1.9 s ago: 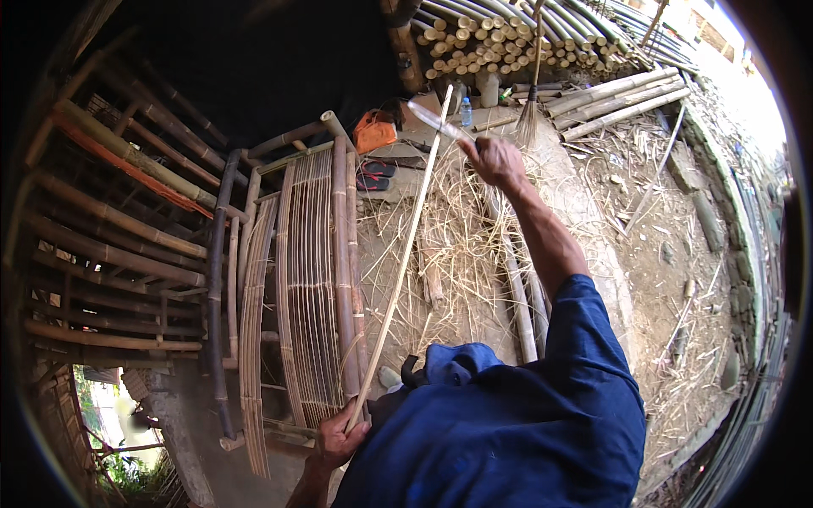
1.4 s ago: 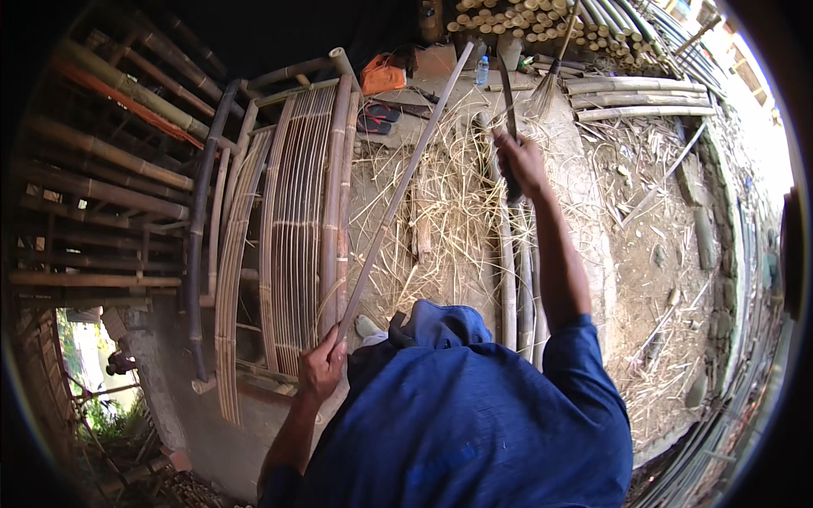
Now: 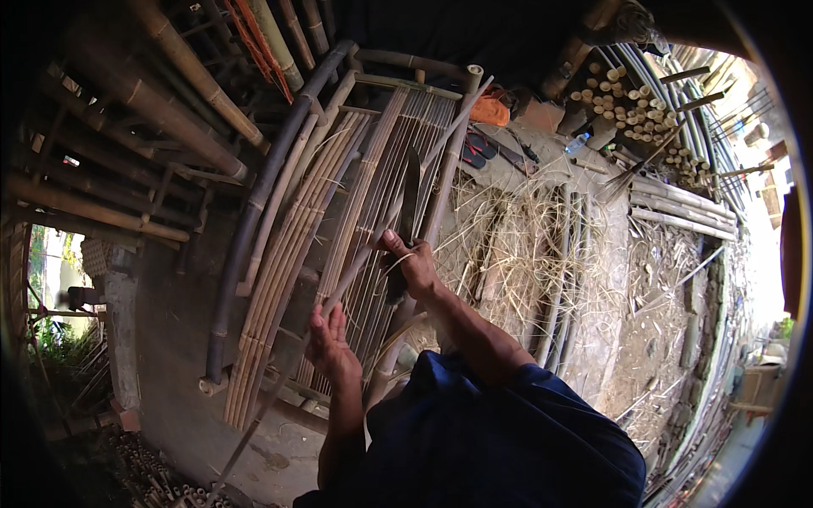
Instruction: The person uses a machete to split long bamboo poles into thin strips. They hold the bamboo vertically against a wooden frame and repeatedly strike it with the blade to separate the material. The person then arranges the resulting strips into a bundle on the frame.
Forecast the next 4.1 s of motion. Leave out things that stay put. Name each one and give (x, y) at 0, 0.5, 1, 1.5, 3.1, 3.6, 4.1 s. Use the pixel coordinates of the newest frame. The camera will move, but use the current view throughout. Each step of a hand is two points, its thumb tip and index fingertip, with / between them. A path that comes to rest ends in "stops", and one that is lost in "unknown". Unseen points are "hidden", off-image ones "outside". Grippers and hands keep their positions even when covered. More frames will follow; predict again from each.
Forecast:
machete: (409, 210) (374, 180) (383, 167) (382, 160) (424, 224) (408, 166) (403, 188)
long thin bamboo strip: (360, 260) (360, 202) (369, 198) (366, 193) (326, 230) (382, 211) (385, 230)
left hand: (315, 320)/(315, 305) (337, 366)/(327, 366) (335, 366)/(339, 372) (330, 362)/(335, 366) (318, 251)/(315, 268) (307, 447)/(306, 451) (318, 440)/(299, 432)
right hand: (387, 235)/(382, 248) (363, 178)/(360, 190) (374, 171)/(369, 177) (371, 162)/(370, 171) (414, 234)/(418, 250) (412, 142)/(409, 160) (401, 168)/(401, 183)

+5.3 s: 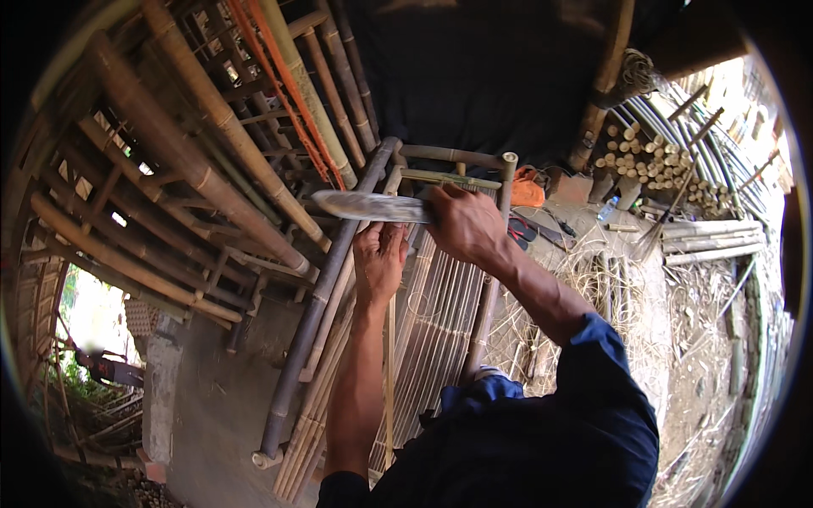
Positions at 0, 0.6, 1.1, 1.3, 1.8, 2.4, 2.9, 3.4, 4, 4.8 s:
machete: (391, 208) (562, 116) (398, 331) (409, 313) (411, 307) (458, 269) (443, 245) (447, 238) (466, 251) hidden
long thin bamboo strip: (390, 333) (338, 388) (371, 340) (382, 324) (388, 295) (448, 271) (432, 279) (434, 274) (410, 326) (382, 396)
left hand: (399, 217)/(406, 233) (345, 270)/(357, 269) (371, 123)/(374, 130) (394, 171)/(394, 175) (400, 178)/(389, 181) (394, 335)/(389, 341) (413, 414)/(413, 421) (398, 401)/(400, 414) (389, 366)/(380, 368) (365, 430)/(359, 437)
right hand: (428, 216)/(439, 204) (545, 145)/(546, 147) (386, 378)/(391, 364) (389, 363)/(398, 352) (391, 338)/(405, 337) (449, 259)/(449, 265) (434, 235)/(434, 240) (438, 225)/(440, 230) (455, 269)/(465, 253) (397, 341)/(390, 341)

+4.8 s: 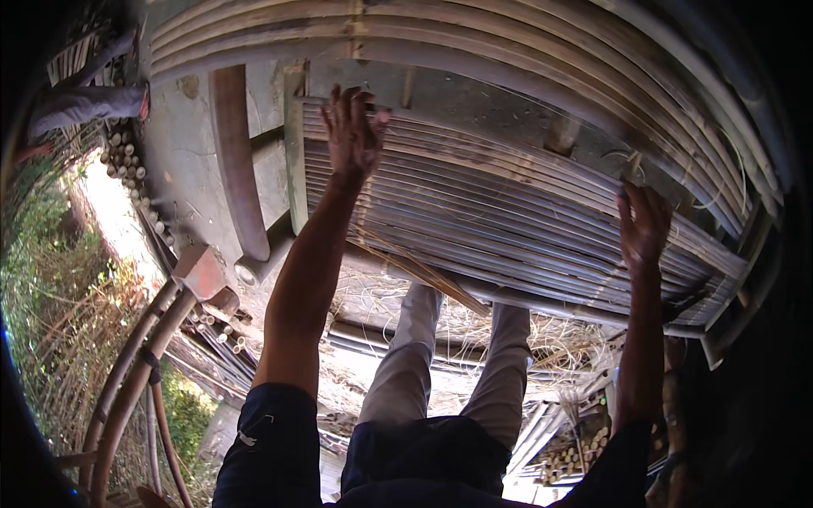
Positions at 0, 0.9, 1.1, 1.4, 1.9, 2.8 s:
machete: hidden (679, 296) (679, 296) (678, 303) (741, 279) hidden
long thin bamboo strip: (495, 150) (608, 178) (643, 204) (656, 209) (656, 196) (566, 97)
left hand: (393, 112)/(371, 95) (550, 176)/(555, 134) (611, 204)/(624, 169) (606, 206)/(609, 161) (603, 208)/(604, 159) (396, 41)/(403, 49)
right hand: (622, 197)/(627, 184) (639, 307)/(663, 306) (658, 306)/(673, 319) (657, 306)/(673, 315) (737, 285)/(743, 278) (388, 439)/(389, 444)

